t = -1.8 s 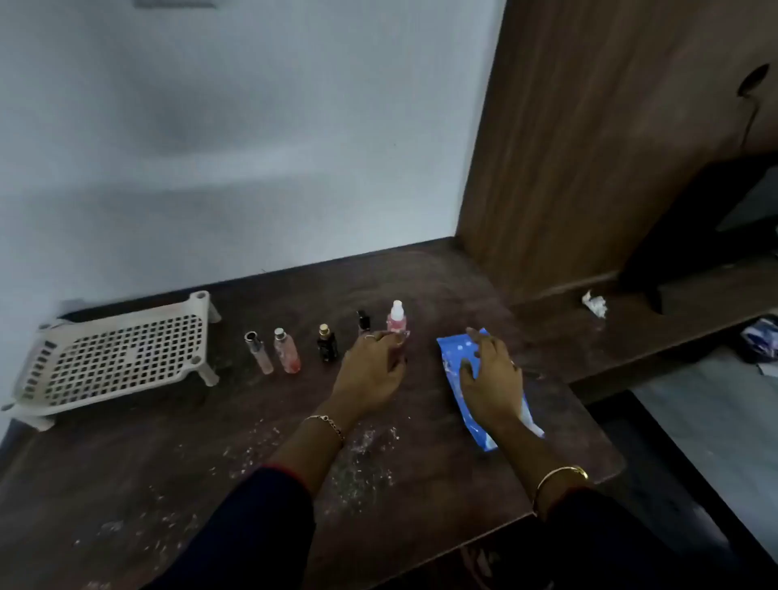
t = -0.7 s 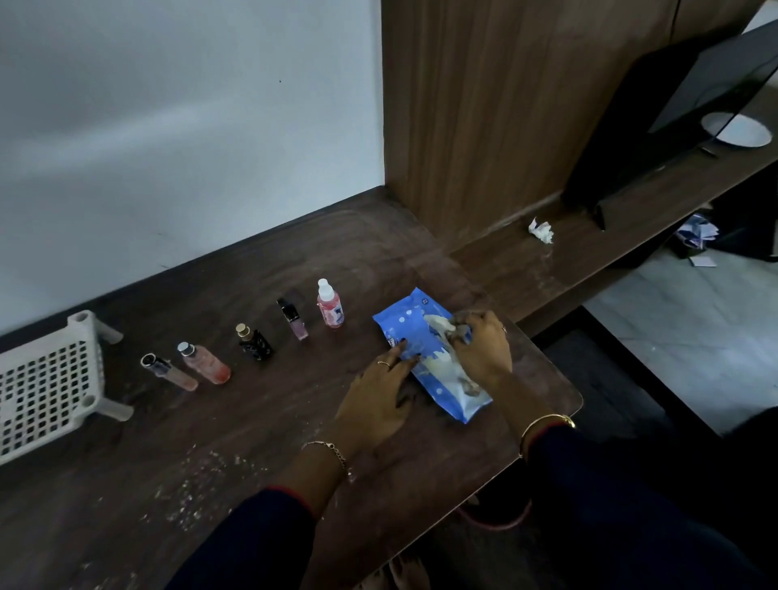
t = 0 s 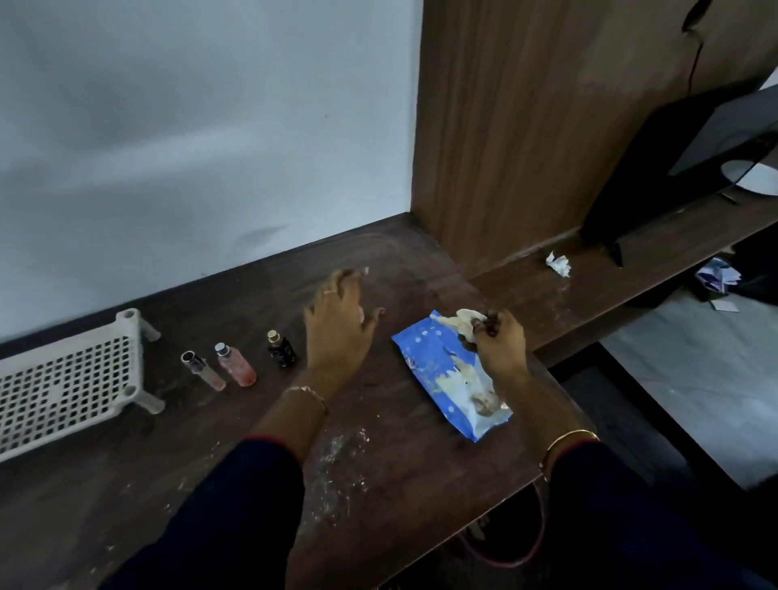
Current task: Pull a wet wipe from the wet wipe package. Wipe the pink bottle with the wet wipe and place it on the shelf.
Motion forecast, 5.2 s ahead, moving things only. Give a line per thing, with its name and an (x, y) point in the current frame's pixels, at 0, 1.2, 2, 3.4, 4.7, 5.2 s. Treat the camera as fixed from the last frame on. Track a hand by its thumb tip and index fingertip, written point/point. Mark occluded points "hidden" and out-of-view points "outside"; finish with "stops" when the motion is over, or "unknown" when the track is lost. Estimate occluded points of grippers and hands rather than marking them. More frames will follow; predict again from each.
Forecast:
white wet wipe: (464, 322) (379, 368) (355, 413) (360, 448) (357, 463) (342, 459)
pink spray bottle with white cap: hidden (351, 396) (331, 428) (343, 446) (339, 459) (339, 483)
left hand: (375, 309)/(362, 271) (318, 393)/(317, 375) (296, 434)/(295, 419) (326, 426)/(316, 403) (322, 441)/(317, 412) (328, 442)/(321, 434)
right hand: (478, 325)/(477, 320) (389, 369)/(382, 350) (373, 433)/(354, 417) (363, 447)/(364, 449) (357, 467)/(366, 460) (340, 455)/(354, 463)

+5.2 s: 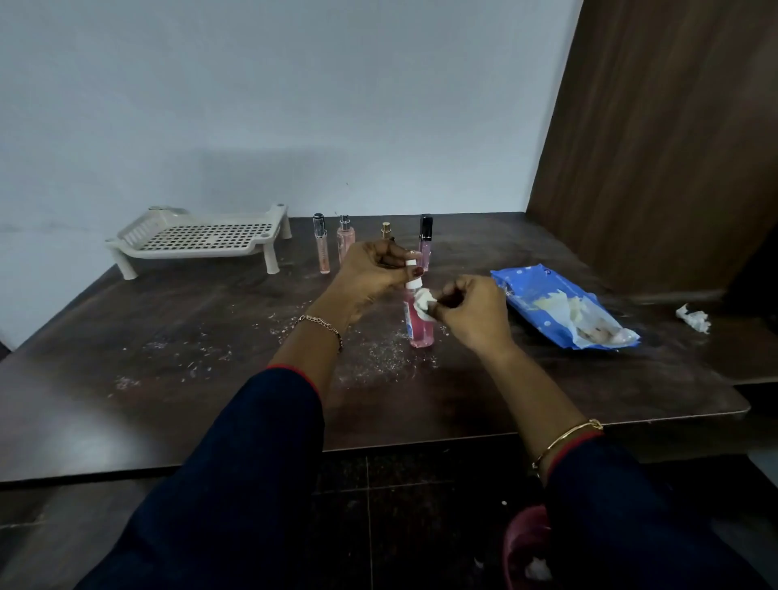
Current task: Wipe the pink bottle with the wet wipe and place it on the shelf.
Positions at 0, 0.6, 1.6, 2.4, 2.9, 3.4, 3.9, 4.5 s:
white wet wipe: (424, 303) (416, 301) (416, 339) (404, 336) (413, 320) (421, 301) (398, 299) (417, 312)
pink spray bottle with white cap: (417, 316) (414, 315) (410, 309) (407, 306) (405, 313) (402, 316) stops
left hand: (417, 276)/(414, 261) (410, 277)/(408, 261) (410, 272)/(407, 260) (407, 273)/(406, 260) (415, 276)/(408, 264) (407, 281)/(404, 270) (408, 281)/(403, 269) (399, 284)/(393, 272)
right hand: (421, 306)/(437, 303) (421, 308)/(422, 299) (429, 342)/(417, 339) (418, 341)/(412, 332) (428, 324)/(415, 314) (428, 297)/(427, 298) (411, 310)/(405, 304) (424, 305)/(418, 299)

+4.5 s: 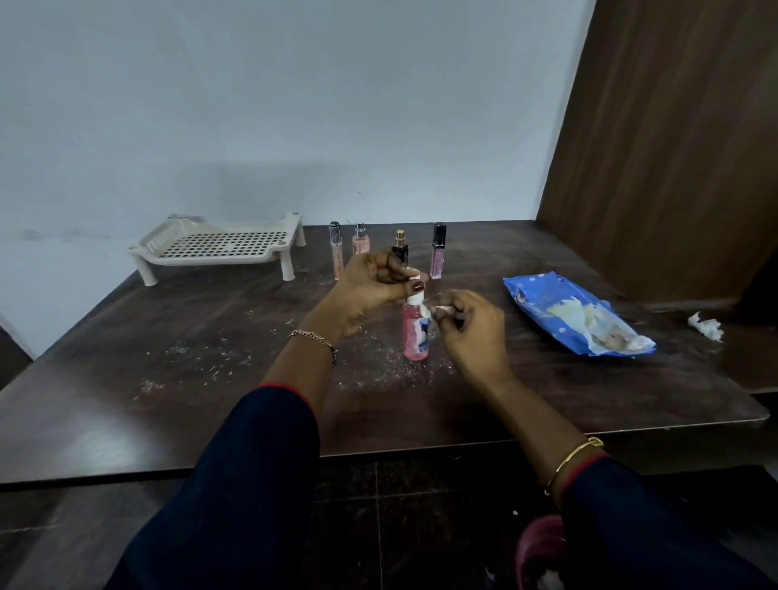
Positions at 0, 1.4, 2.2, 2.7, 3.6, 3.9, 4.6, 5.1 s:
white wet wipe: (434, 319) (412, 322) (400, 317) (405, 316) (389, 318) (389, 345) (397, 342) (378, 308)
pink spray bottle with white cap: (416, 325) (413, 322) (405, 323) (399, 324) (394, 324) (387, 316) (386, 319) (388, 325)
left hand: (417, 292)/(412, 279) (421, 281)/(413, 269) (410, 283)/(407, 270) (406, 289)/(402, 272) (397, 289)/(396, 273) (389, 288)/(388, 272) stops
right hand: (441, 312)/(435, 306) (431, 337)/(414, 324) (421, 336)/(408, 325) (423, 320)/(407, 308) (410, 326)/(391, 315) (418, 351)/(393, 348) (418, 352)/(403, 345) (397, 318)/(384, 309)

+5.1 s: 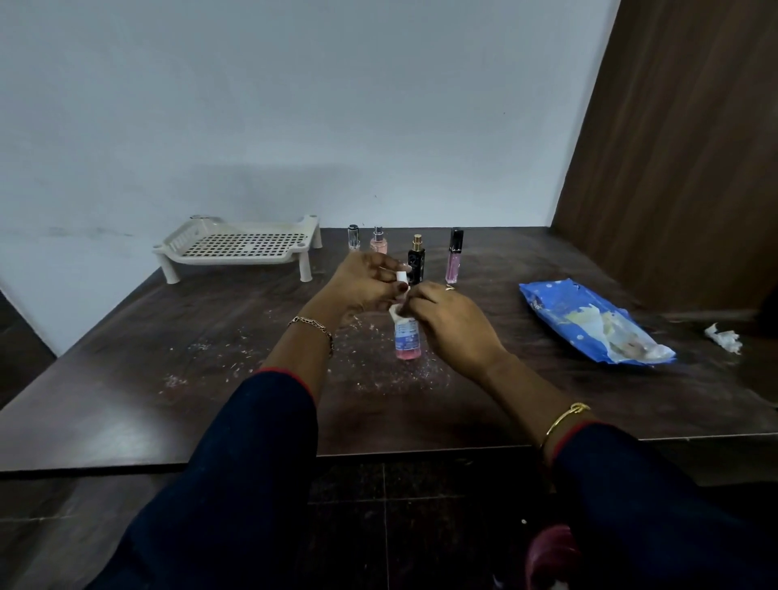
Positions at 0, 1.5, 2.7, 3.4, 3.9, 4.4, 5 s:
white wet wipe: (396, 311) (389, 357) (379, 311) (410, 324) (409, 317) (418, 310) (434, 307)
pink spray bottle with white cap: (406, 328) (385, 323) (377, 329) (397, 323) (412, 330) (412, 330) (416, 338)
left hand: (405, 292)/(404, 276) (382, 297)/(385, 271) (381, 298)/(373, 278) (383, 298)/(387, 273) (405, 300)/(403, 281) (405, 304)/(407, 283) (415, 311)/(422, 292)
right hand: (416, 321)/(403, 312) (405, 358)/(390, 346) (398, 311)/(391, 306) (425, 324)/(414, 317) (429, 321)/(413, 312) (440, 316)/(430, 305) (430, 317)/(416, 315)

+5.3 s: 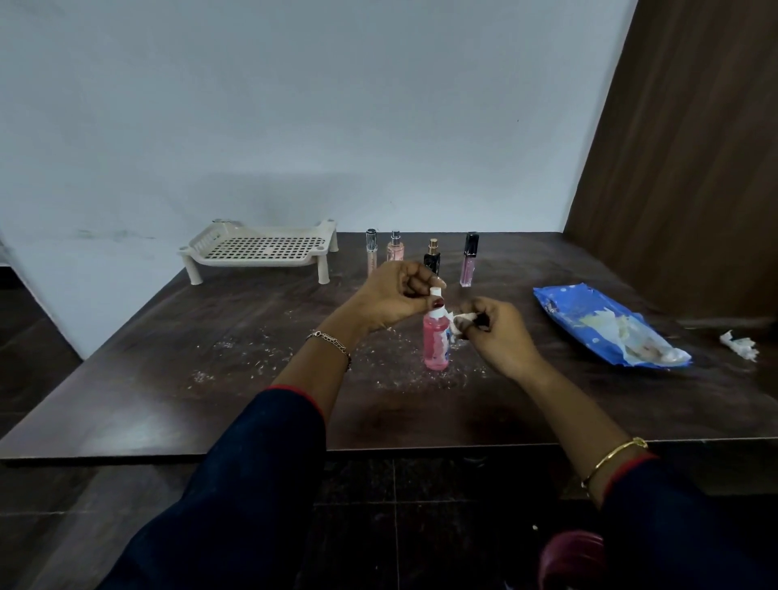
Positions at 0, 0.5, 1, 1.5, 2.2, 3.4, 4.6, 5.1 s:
white wet wipe: (456, 324) (446, 318) (438, 345) (450, 353) (446, 334) (443, 310) (443, 318) (385, 301)
pink spray bottle with white cap: (435, 336) (438, 327) (429, 323) (425, 326) (426, 326) (417, 301) (410, 289) (360, 271)
left hand: (437, 306)/(442, 290) (445, 295)/(432, 281) (429, 292)/(422, 276) (423, 308)/(413, 280) (408, 310)/(410, 282) (395, 290)/(395, 278) (383, 280)/(370, 271) (347, 255)/(325, 236)
right hand: (457, 320)/(453, 316) (458, 317)/(453, 308) (452, 350)/(439, 341) (461, 351)/(453, 349) (463, 333)/(445, 331) (467, 328)/(443, 313) (440, 307)/(451, 299) (378, 293)/(381, 291)

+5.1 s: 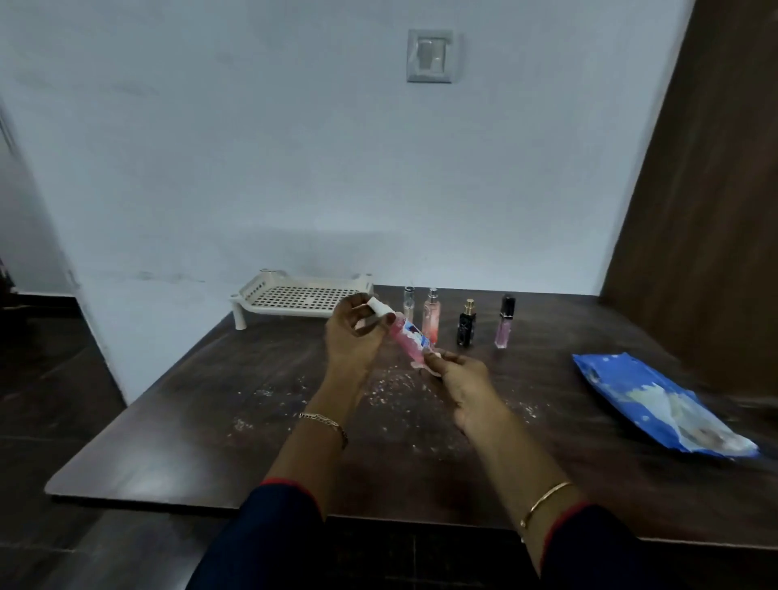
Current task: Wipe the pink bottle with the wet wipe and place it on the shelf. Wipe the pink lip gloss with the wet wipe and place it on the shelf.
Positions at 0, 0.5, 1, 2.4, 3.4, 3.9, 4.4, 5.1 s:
white wet wipe: (428, 364) (389, 341) (388, 331) (562, 335) (585, 383) (625, 410) (616, 365) (582, 392)
pink spray bottle with white cap: (407, 335) (338, 282) (343, 292) stops
pink lip gloss with black cap: (504, 321) (504, 321) (504, 321) (504, 321) (539, 395) (567, 420) stops
left hand: (395, 318)/(375, 299) (337, 260)/(325, 248) (351, 273)/(341, 258) (531, 303)/(503, 308) (568, 351)/(541, 350) (601, 388)/(572, 380) (598, 408)/(569, 351) (576, 413)/(565, 361)
right hand: (421, 356)/(424, 353) (387, 347)/(390, 336) (385, 329)/(392, 323) (560, 335)/(569, 330) (582, 385)/(593, 377) (621, 408)/(634, 400) (619, 367)/(618, 359) (584, 397)/(574, 387)

